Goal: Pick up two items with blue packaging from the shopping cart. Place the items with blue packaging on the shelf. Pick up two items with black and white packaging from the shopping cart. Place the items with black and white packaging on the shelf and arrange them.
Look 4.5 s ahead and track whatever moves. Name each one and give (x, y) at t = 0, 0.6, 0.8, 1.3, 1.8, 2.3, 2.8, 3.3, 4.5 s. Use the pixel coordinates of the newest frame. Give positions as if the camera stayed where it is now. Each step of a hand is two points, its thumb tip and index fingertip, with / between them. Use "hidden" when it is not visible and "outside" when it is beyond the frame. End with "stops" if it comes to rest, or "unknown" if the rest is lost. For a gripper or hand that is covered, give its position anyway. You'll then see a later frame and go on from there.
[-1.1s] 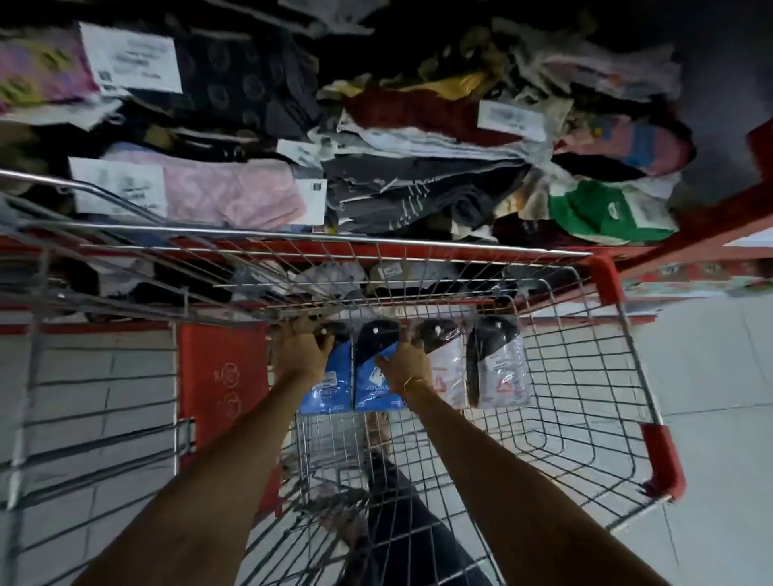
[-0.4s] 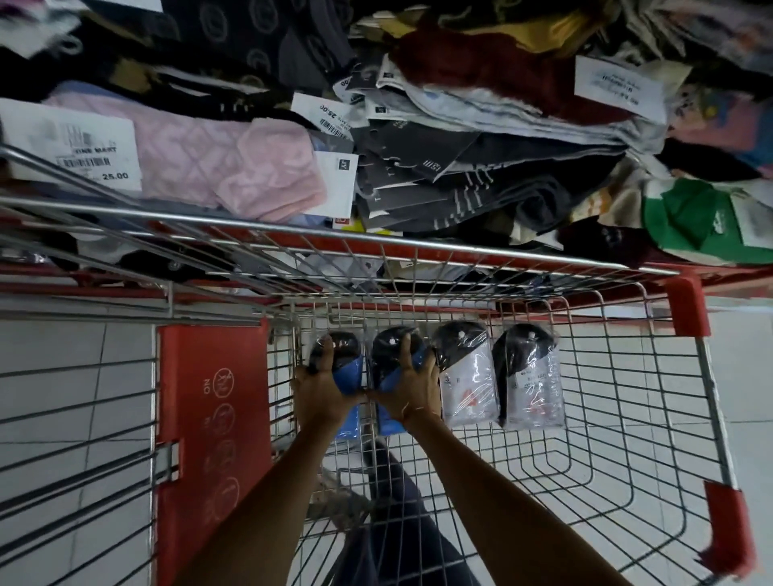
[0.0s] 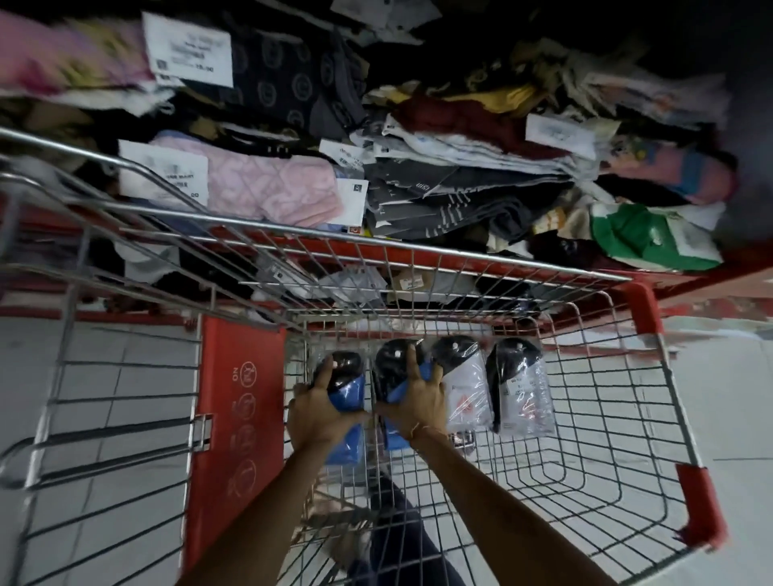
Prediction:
blue and black sock pack: (341, 405) (323, 297) (326, 66) hidden hidden hidden hidden hidden hidden
blue and black sock pack: (400, 393) (504, 347) outside hidden hidden hidden hidden hidden hidden
black and white sock pack: (463, 384) (463, 384) (463, 384) (463, 384) (463, 384) (463, 384) (463, 384) (467, 376) outside
black and white sock pack: (521, 387) (521, 387) (521, 387) (521, 387) (521, 387) (521, 387) (521, 387) (517, 380) outside
left hand: (373, 412)/(326, 354) (378, 321)/(287, 158) (440, 131)/outside unknown
right hand: (374, 401)/(416, 343) (430, 355)/(574, 224) unknown

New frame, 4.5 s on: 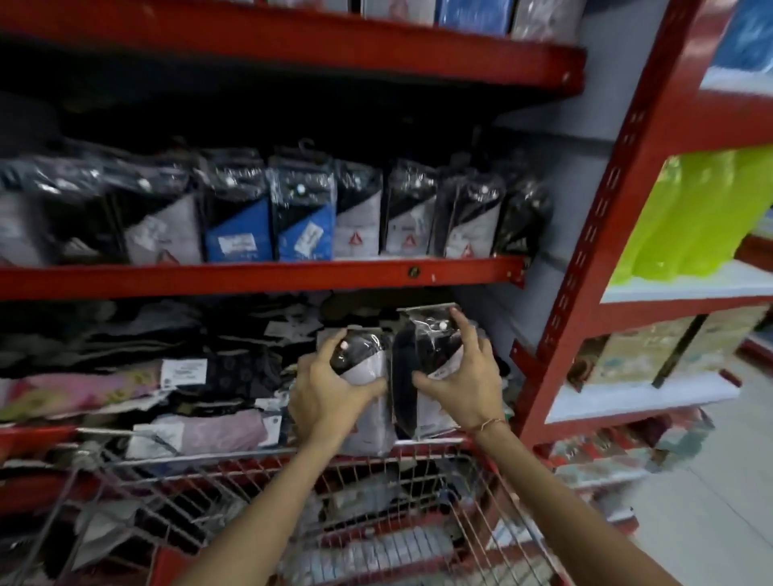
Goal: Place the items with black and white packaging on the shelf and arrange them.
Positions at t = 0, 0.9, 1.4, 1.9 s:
black and white sock pack: (360, 387) (372, 191) (374, 207) (361, 203)
black and white sock pack: (430, 369) (422, 191) (420, 205) (427, 201)
left hand: (390, 376)/(345, 330) (396, 204)/(361, 171) (367, 224)/(362, 192) (362, 233)/(349, 162)
right hand: (413, 374)/(451, 309) (402, 207)/(445, 166) (401, 231)/(439, 184) (363, 240)/(385, 164)

